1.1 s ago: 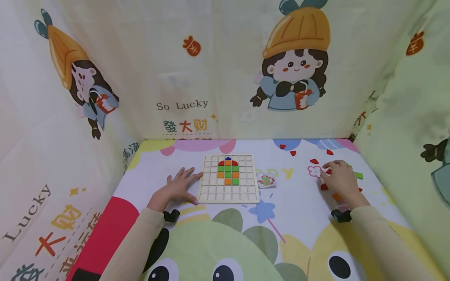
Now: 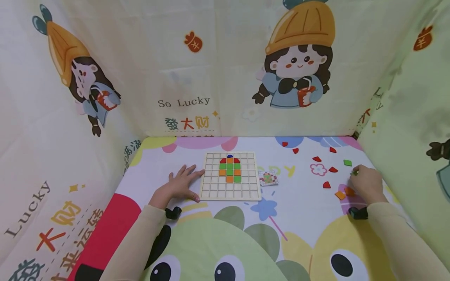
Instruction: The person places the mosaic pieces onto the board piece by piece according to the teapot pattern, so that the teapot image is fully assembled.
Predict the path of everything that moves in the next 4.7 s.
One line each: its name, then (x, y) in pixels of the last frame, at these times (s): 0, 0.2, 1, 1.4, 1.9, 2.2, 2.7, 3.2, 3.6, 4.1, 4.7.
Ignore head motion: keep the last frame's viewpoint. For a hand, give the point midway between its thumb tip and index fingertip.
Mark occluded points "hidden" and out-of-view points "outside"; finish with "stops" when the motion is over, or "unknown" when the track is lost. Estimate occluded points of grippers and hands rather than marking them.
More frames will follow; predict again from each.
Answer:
green square tile: (355, 173) (349, 171) (322, 168) (304, 165) (289, 166) (279, 168) (259, 170) (241, 172) (227, 175) (220, 181) (221, 179)
right hand: (358, 177) (354, 173) (321, 170) (304, 168) (287, 169) (277, 171) (259, 174) (240, 177) (227, 179) (221, 179) (220, 180)

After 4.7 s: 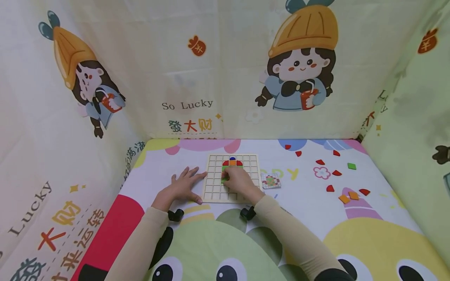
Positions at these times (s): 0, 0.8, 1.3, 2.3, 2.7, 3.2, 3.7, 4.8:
orange square tile: (344, 199) (344, 199) (344, 199) (344, 199) (344, 199) (346, 199) (337, 197) (294, 187)
right hand: (223, 182) (225, 187) (232, 188) (280, 187) (306, 193) (341, 203) (337, 202) (295, 192)

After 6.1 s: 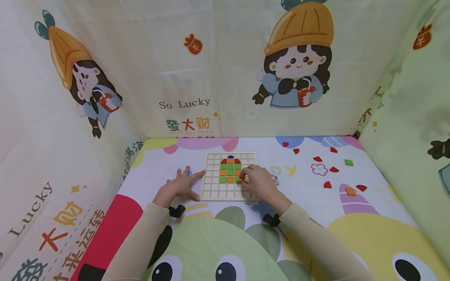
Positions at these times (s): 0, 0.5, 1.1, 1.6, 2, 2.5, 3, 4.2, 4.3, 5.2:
orange square tile: (243, 177) (230, 183) (222, 186) stops
green square tile: (349, 162) (349, 162) (349, 162) (349, 162) (349, 162) (349, 162) (349, 162) (345, 163) (345, 163) (346, 176)
right hand: (242, 182) (229, 186) (223, 188) (223, 193) (227, 193) (242, 187) (266, 175) (337, 165) (343, 167) (345, 181)

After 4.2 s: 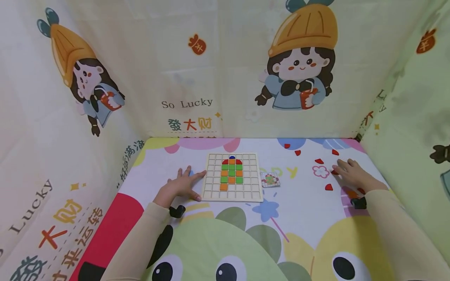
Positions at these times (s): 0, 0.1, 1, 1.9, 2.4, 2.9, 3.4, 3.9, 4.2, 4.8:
green square tile: (348, 165) (348, 165) (349, 179) (312, 179) (290, 181) (270, 185) (244, 181) (235, 184) (233, 186) (232, 188)
right hand: (339, 167) (344, 170) (346, 184) (308, 185) (287, 188) (269, 191) (242, 186) (231, 189) (230, 191) (227, 192)

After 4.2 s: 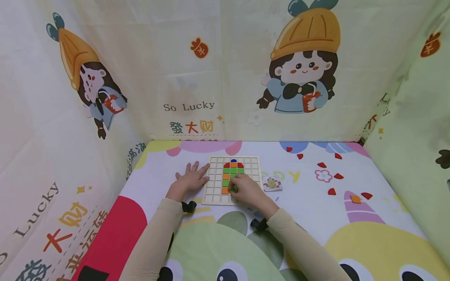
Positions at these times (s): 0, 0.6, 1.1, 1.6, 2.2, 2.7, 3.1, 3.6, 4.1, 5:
orange square tile: (356, 199) (356, 199) (356, 199) (356, 199) (356, 199) (354, 199) (351, 201) (343, 201) (328, 196) (300, 191)
right hand: (231, 194) (228, 196) (251, 194) (335, 200) (365, 202) (362, 203) (360, 205) (351, 206) (335, 202) (304, 196)

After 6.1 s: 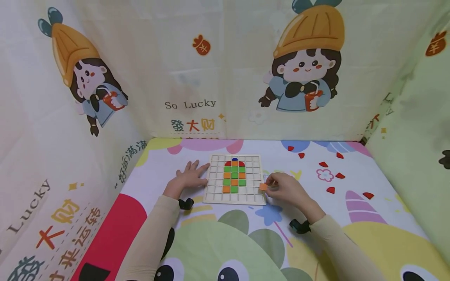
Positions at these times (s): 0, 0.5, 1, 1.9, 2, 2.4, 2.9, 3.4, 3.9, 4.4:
orange square tile: (264, 187) (247, 188) (243, 189) stops
red quarter-circle tile: (330, 190) (330, 190) (330, 190) (330, 190) (330, 190) (330, 190) (331, 190) (336, 193) (333, 187) (322, 184)
right hand: (268, 191) (251, 191) (245, 191) (255, 190) (260, 189) (289, 189) (326, 194) (338, 198) (333, 192) (321, 188)

